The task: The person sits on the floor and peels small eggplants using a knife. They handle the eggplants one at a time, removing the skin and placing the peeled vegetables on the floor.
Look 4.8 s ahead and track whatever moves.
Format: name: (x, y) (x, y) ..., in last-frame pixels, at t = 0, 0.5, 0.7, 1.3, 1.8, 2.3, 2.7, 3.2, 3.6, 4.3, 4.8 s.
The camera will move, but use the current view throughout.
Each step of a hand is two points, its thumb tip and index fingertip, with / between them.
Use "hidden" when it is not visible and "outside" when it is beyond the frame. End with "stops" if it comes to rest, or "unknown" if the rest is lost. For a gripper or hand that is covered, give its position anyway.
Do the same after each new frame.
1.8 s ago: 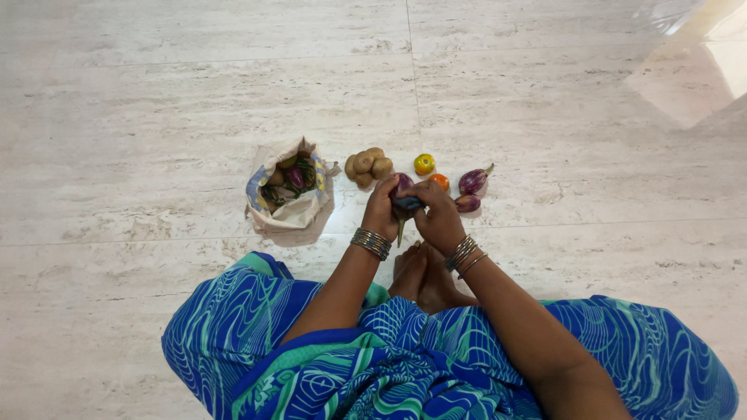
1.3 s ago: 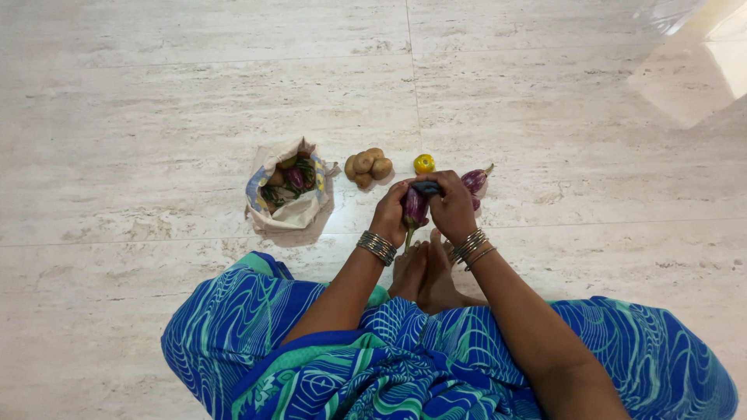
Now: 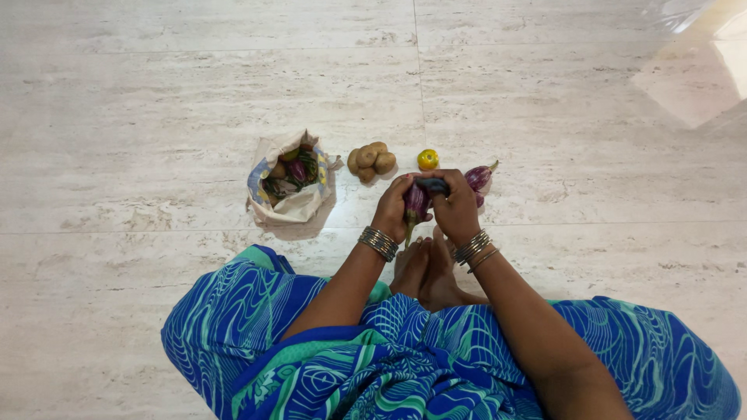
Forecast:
purple eggplant with long stem: (414, 201) (401, 186) (407, 186) (402, 184) (405, 186) (412, 200) (400, 185) (414, 199) (407, 193) (408, 192) (415, 204)
small dark blue peeling tool: (433, 186) (404, 210) (418, 198) (413, 201) (417, 199) (430, 190) (405, 213) (433, 189) (423, 199) (419, 202) (431, 193)
left hand: (407, 176)/(419, 177) (386, 170)/(398, 169) (395, 171)/(407, 169) (391, 167)/(402, 171) (396, 170)/(406, 172) (408, 176)/(420, 176) (388, 168)/(401, 167) (404, 176)/(420, 176) (395, 176)/(413, 174) (398, 171)/(406, 175) (408, 180)/(420, 181)
right hand: (436, 189)/(428, 175) (419, 214)/(400, 200) (428, 205)/(412, 188) (417, 204)/(409, 190) (421, 201)/(414, 188) (434, 195)/(426, 180) (412, 216)/(400, 205) (435, 196)/(427, 179) (423, 200)/(417, 190) (422, 206)/(413, 194) (434, 198)/(425, 185)

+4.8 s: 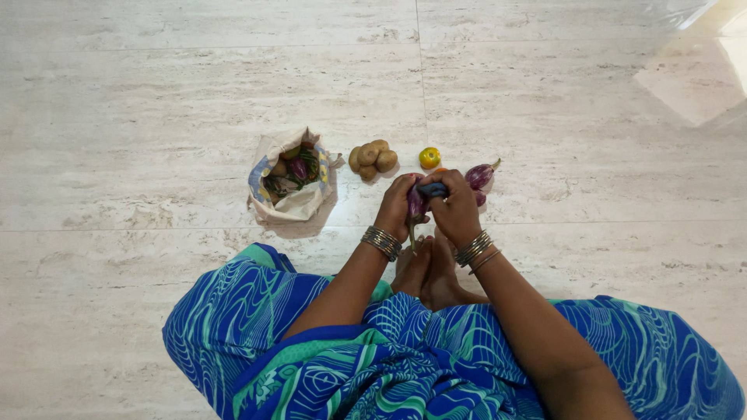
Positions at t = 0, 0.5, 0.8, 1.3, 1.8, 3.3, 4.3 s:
purple eggplant with long stem: (417, 202) (401, 185) (412, 194) (416, 200) (402, 182) (408, 183) (399, 176)
small dark blue peeling tool: (433, 190) (406, 213) (424, 196) (431, 190) (411, 210) (424, 196) (413, 203)
left hand: (410, 177)/(422, 179) (388, 168)/(395, 169) (407, 171)/(415, 169) (412, 174)/(418, 173) (391, 165)/(396, 164) (400, 166)/(406, 166) (384, 159)/(400, 155)
right hand: (436, 195)/(427, 183) (410, 215)/(402, 205) (432, 204)/(419, 189) (436, 198)/(425, 183) (415, 211)/(404, 202) (427, 200)/(416, 189) (416, 207)/(405, 195)

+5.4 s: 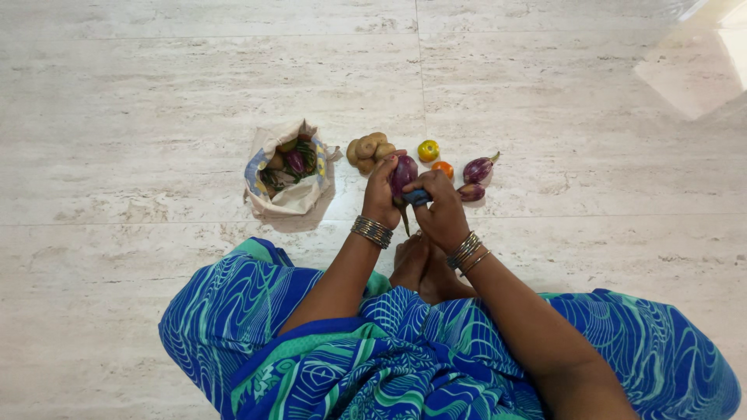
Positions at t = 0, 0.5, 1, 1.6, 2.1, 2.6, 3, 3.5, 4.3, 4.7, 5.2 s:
purple eggplant with long stem: (404, 176) (415, 185) (419, 192) (401, 177) (424, 197) (402, 182) (403, 179) (419, 193) (406, 182) (419, 190) (398, 173)
small dark blue peeling tool: (416, 196) (436, 182) (439, 179) (403, 199) (445, 173) (415, 193) (411, 195) (437, 173) (414, 188) (441, 171) (401, 196)
left hand: (392, 157)/(404, 152) (404, 165)/(419, 163) (412, 170)/(423, 169) (387, 163)/(397, 160) (416, 174)/(429, 173) (391, 164)/(404, 162) (392, 162)/(402, 160) (412, 171)/(425, 170) (395, 163)/(409, 163) (411, 169)/(423, 168) (380, 163)/(396, 161)
right hand: (421, 201)/(410, 187) (433, 186)/(429, 172) (438, 185)/(428, 170) (404, 202)/(400, 187) (436, 173)/(438, 164) (416, 196)/(409, 186) (417, 196)/(404, 185) (434, 181)/(424, 164) (426, 191)/(409, 179) (439, 176)/(430, 160) (415, 200)/(397, 188)

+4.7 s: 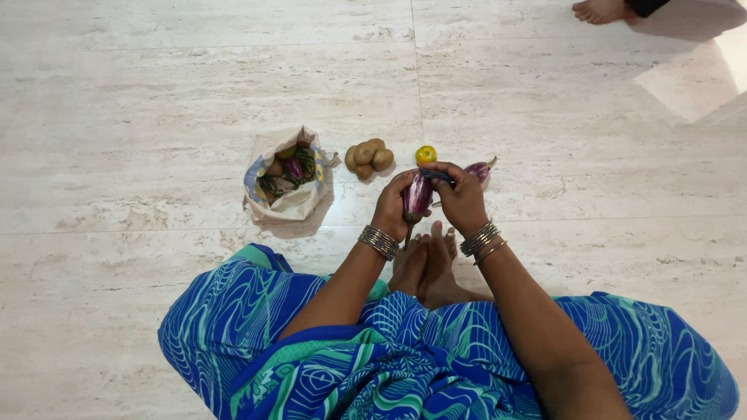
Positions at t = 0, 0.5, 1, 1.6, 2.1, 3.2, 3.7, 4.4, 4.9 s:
purple eggplant with long stem: (416, 195) (394, 178) (414, 195) (402, 190) (389, 179) (394, 182) (403, 188) (399, 184) (402, 177)
small dark blue peeling tool: (437, 175) (398, 201) (427, 182) (412, 189) (397, 201) hidden (412, 194) (410, 189) (405, 198)
left hand: (407, 174)/(419, 172) (377, 169)/(392, 166) (404, 174)/(419, 172) (390, 171)/(404, 167) (372, 166)/(389, 165) (378, 166)/(391, 162) (394, 168)/(404, 168) (386, 168)/(403, 160) (385, 164)/(401, 158)
right hand: (435, 181)/(426, 164) (411, 205)/(394, 192) (436, 188)/(419, 174) (424, 194)/(409, 178) (410, 206)/(392, 194) (414, 203)/(397, 187) (423, 194)/(406, 182) (422, 194)/(405, 176) (419, 201)/(398, 187)

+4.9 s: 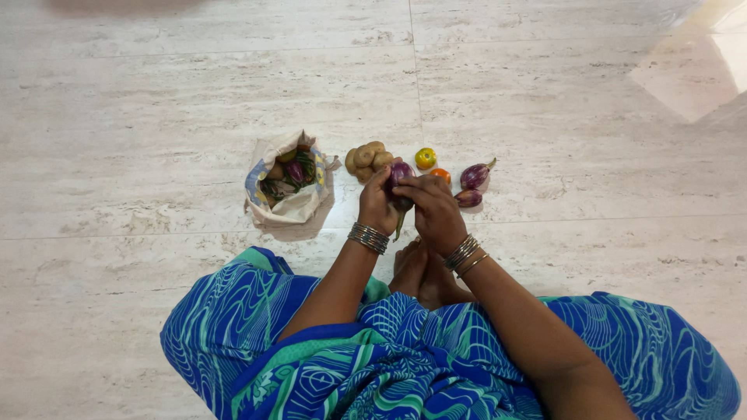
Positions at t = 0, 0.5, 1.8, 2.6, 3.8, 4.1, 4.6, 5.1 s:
purple eggplant with long stem: (402, 180) (413, 195) (420, 202) (397, 185) (398, 180) (411, 190) (402, 186) (395, 176)
small dark blue peeling tool: (405, 201) (428, 182) (434, 184) (417, 195) (406, 181) (423, 173) (405, 177) (410, 177)
left hand: (385, 167)/(400, 161) (404, 173)/(420, 164) (410, 181)/(424, 176) (384, 162)/(398, 164) (381, 165)/(398, 162) (400, 171)/(416, 166) (393, 169)/(404, 168) (380, 157)/(395, 159)
right hand: (418, 203)/(398, 190) (437, 188)/(420, 171) (440, 188)/(425, 175) (425, 198)/(406, 188) (416, 200)/(397, 184) (432, 183)/(421, 168) (411, 197)/(405, 184) (414, 192)/(412, 178)

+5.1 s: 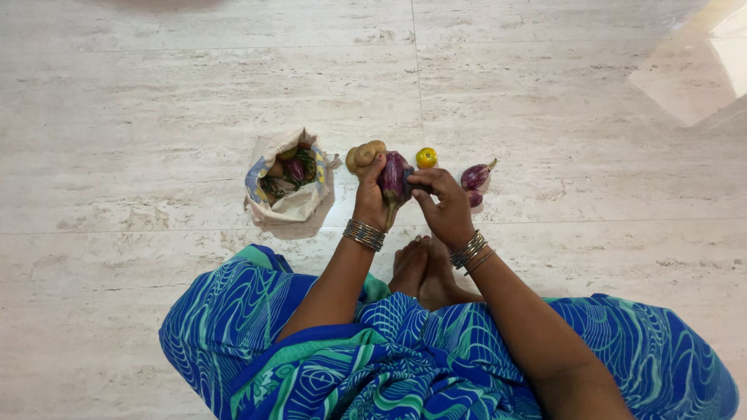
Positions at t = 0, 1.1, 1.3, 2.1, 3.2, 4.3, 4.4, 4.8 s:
purple eggplant with long stem: (394, 176) (393, 177) (400, 180) (403, 179) (407, 190) (411, 202) (406, 196) (396, 176)
small dark blue peeling tool: (410, 177) (403, 180) (417, 171) (403, 191) (401, 186) (410, 180) (403, 184) (399, 187)
left hand: (379, 157)/(395, 159) (376, 160)/(394, 159) (387, 159)/(406, 160) (386, 166)/(403, 167) (393, 171)/(413, 176) (402, 171)/(420, 176) (395, 171)/(413, 176) (379, 160)/(395, 163)
right hand: (414, 192)/(411, 178) (409, 198)/(405, 187) (421, 185)/(420, 173) (407, 206)/(400, 196) (409, 203)/(402, 193) (415, 196)/(411, 185) (409, 200)/(403, 189) (411, 206)/(400, 199)

